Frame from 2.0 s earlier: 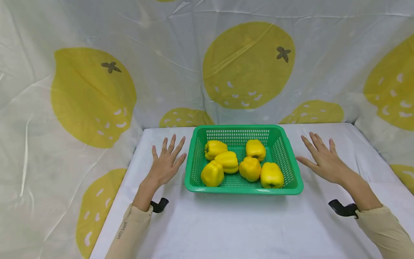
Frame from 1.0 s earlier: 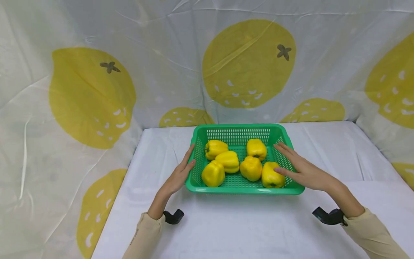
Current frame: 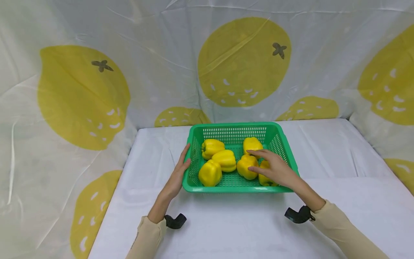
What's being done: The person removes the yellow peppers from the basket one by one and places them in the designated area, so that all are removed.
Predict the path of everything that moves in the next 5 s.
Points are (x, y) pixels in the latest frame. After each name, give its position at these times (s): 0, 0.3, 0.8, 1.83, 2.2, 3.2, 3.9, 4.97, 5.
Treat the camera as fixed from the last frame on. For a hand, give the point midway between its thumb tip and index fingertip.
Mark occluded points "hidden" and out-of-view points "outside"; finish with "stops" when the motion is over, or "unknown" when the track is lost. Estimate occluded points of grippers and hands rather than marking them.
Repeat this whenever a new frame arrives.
yellow bell pepper: (247, 167) (247, 167) (248, 168) (250, 167) (261, 158) (273, 160) (283, 160) (297, 155) (298, 154)
right hand: (244, 161) (241, 162) (240, 166) (243, 165) (259, 153) (277, 160) (287, 163) (304, 157) (305, 157)

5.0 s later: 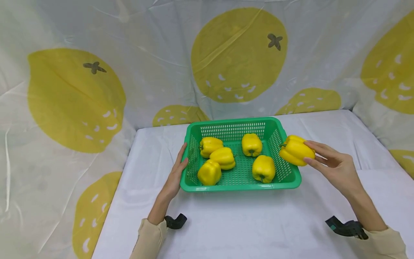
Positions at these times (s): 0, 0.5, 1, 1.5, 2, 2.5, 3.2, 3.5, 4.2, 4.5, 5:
yellow bell pepper: (297, 150) (315, 139) (321, 133) (332, 132) stops
right hand: (305, 153) (317, 139) (323, 130) (334, 129) (338, 131) (338, 131) (321, 109) (294, 102) (242, 110) (228, 121) (220, 148)

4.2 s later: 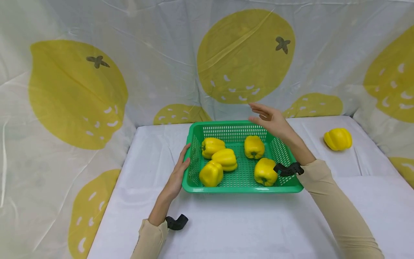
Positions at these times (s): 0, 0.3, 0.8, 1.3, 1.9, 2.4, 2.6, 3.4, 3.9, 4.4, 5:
yellow bell pepper: (224, 160) (224, 160) (224, 160) (225, 160) (224, 160) (223, 157) (224, 152) (225, 145) (226, 141) (227, 140) (229, 136)
right hand: (247, 111) (233, 122) (223, 149) (223, 159) (223, 159) (222, 155) (222, 151) (223, 141) (225, 137) (225, 135) (228, 130)

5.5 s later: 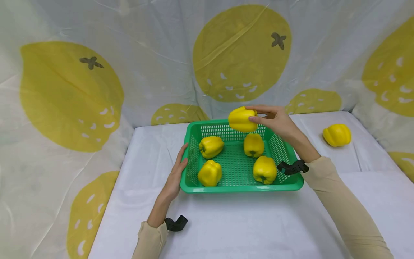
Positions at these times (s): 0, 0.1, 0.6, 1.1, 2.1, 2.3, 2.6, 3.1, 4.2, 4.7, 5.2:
yellow bell pepper: (243, 119) (250, 118) (291, 120) (317, 141) (320, 154) (319, 153) (319, 153) (316, 151) stops
right hand: (245, 113) (253, 111) (297, 114) (322, 133) (316, 147) (314, 146) stops

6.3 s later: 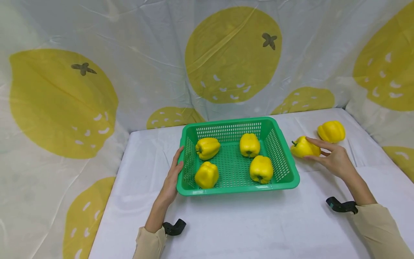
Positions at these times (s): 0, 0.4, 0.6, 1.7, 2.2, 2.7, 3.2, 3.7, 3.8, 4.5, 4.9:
yellow bell pepper: (305, 148) (309, 145) (312, 142) (312, 134) stops
right hand: (304, 148) (309, 143) (312, 138) (311, 130) (312, 130) (311, 124) (289, 106) (240, 109) (230, 112) (203, 131) (201, 140)

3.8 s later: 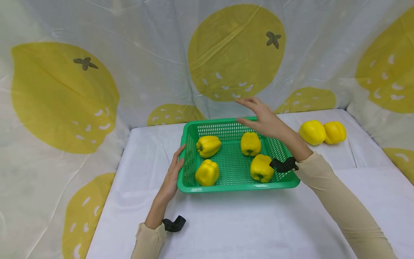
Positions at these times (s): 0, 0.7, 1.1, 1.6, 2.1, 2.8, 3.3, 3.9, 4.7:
yellow bell pepper: (208, 146) (208, 146) (208, 146) (207, 147) (208, 148) (211, 149) (211, 147) (211, 145) (226, 122)
right hand: (232, 110) (204, 129) (202, 138) (202, 146) (202, 146) (204, 147) (204, 145) (204, 142) (223, 116)

